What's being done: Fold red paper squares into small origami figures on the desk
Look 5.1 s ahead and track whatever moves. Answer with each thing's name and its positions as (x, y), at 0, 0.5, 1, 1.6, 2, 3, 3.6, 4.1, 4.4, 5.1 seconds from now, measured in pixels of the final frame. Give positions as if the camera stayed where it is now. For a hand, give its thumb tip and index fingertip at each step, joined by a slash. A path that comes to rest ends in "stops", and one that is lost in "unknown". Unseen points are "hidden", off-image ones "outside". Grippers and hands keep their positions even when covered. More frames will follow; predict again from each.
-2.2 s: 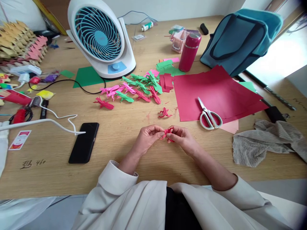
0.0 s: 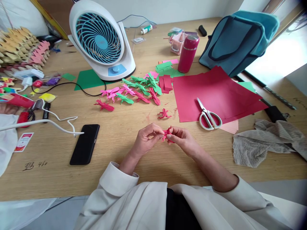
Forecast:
left hand: (165, 136)/(163, 136) (165, 135)/(162, 133) (164, 135)/(164, 135) (162, 135)/(162, 136) (161, 134)/(161, 136) (166, 135)/(163, 132) (164, 135)/(164, 134) (155, 128)/(158, 125) (163, 131)/(160, 130) (162, 130)/(160, 132)
right hand: (166, 136)/(168, 138) (165, 137)/(167, 138) (163, 138)/(164, 140) (163, 136)/(165, 142) (164, 134)/(167, 142) (165, 135)/(164, 136) (166, 136)/(164, 133) (168, 136)/(169, 135) (166, 136)/(167, 135) (166, 135)/(163, 131)

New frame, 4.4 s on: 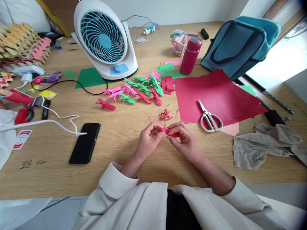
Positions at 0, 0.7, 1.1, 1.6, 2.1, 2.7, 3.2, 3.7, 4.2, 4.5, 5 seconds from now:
red folded paper insect body: (169, 132) (169, 133) (169, 134) (169, 133) (167, 134) (164, 133) (163, 133) (164, 134) (166, 133) (169, 132) (177, 126)
left hand: (165, 132)/(162, 131) (164, 131)/(162, 133) (165, 132)/(163, 135) (164, 130)/(161, 133) (166, 134)/(161, 130) (165, 134)/(160, 126) (166, 134)/(163, 125) (165, 135)/(163, 125) (166, 134)/(162, 124) (165, 132)/(161, 122) (164, 119)/(172, 116)
right hand: (168, 136)/(169, 136) (168, 136)/(165, 131) (168, 136)/(164, 132) (168, 136)/(166, 132) (167, 137)/(163, 133) (166, 137)/(164, 133) (166, 137)/(163, 135) (166, 137)/(164, 135) (167, 135)/(164, 132) (169, 134)/(165, 131) (175, 127)/(174, 123)

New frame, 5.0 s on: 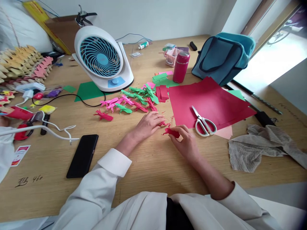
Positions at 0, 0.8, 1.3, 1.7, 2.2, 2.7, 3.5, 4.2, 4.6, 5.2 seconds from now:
red folded paper insect body: (172, 133) (173, 132) (185, 123) (180, 127) (176, 129) (175, 131) (174, 131) (175, 130) stops
small red paper piece with legs: (163, 123) (165, 131) (172, 130) (167, 127) (165, 127) (166, 129) (166, 130) (168, 128) stops
left hand: (160, 127)/(167, 123) (159, 128)/(161, 126) (175, 135)/(173, 127) (168, 129)/(169, 126) (166, 129)/(167, 125) (167, 132)/(169, 128) (166, 131)/(172, 128) (167, 130)/(172, 128) stops
right hand: (171, 134)/(170, 130) (171, 133)/(170, 129) (183, 125)/(182, 121) (180, 128)/(177, 124) (176, 131)/(173, 128) (175, 132)/(171, 129) (174, 133)/(171, 129) (174, 132)/(172, 128) stops

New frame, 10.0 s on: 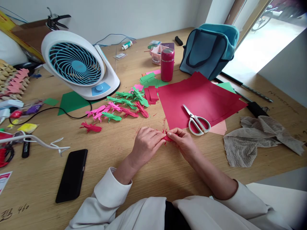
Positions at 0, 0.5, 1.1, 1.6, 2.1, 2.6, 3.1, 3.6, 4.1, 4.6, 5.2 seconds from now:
red folded paper insect body: (166, 137) (166, 137) (165, 137) (165, 137) (161, 134) (160, 135) (159, 135) (158, 135) (158, 136) (157, 137) (157, 138)
left hand: (165, 140)/(166, 136) (164, 138)/(166, 137) (164, 139)/(164, 138) (161, 138)/(162, 137) (157, 136)/(157, 133) (149, 134)/(151, 130) (140, 138)/(143, 137) (141, 139)/(144, 138) (149, 139)/(150, 136) (153, 140)/(155, 135) (153, 140)/(156, 137)
right hand: (168, 133)/(169, 134) (168, 133)/(167, 133) (167, 133)/(168, 133) (167, 132)/(167, 132) (169, 130)/(169, 128) (163, 137)/(161, 131) (161, 136)/(159, 131) (171, 133)/(169, 131) (166, 135)/(167, 129) (164, 137)/(166, 131) (161, 139)/(163, 133)

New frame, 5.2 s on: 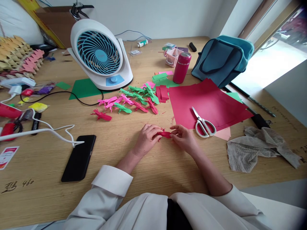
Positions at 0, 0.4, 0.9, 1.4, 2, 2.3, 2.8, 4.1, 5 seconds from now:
red folded paper insect body: (165, 134) (165, 134) (165, 134) (164, 134) (163, 134) (165, 131) (153, 122) (117, 118) (117, 118)
small red paper piece with legs: hidden hidden hidden (159, 136) (159, 136) (161, 133) (149, 125) (114, 120) (114, 120)
left hand: (161, 135)/(165, 132) (161, 135)/(164, 132) (161, 135)/(163, 131) (152, 129)/(154, 125) (149, 127)/(151, 125) (146, 126)/(148, 124) (135, 131)/(137, 130) (131, 138)/(134, 137) (169, 132)/(175, 130)
right hand: (169, 135)/(171, 130) (169, 134)/(171, 131) (173, 133)/(173, 130) (165, 137)/(165, 131) (163, 137)/(164, 134) (165, 134)/(166, 131) (152, 124)/(153, 122) (133, 118)/(133, 115) (156, 146)/(147, 142)

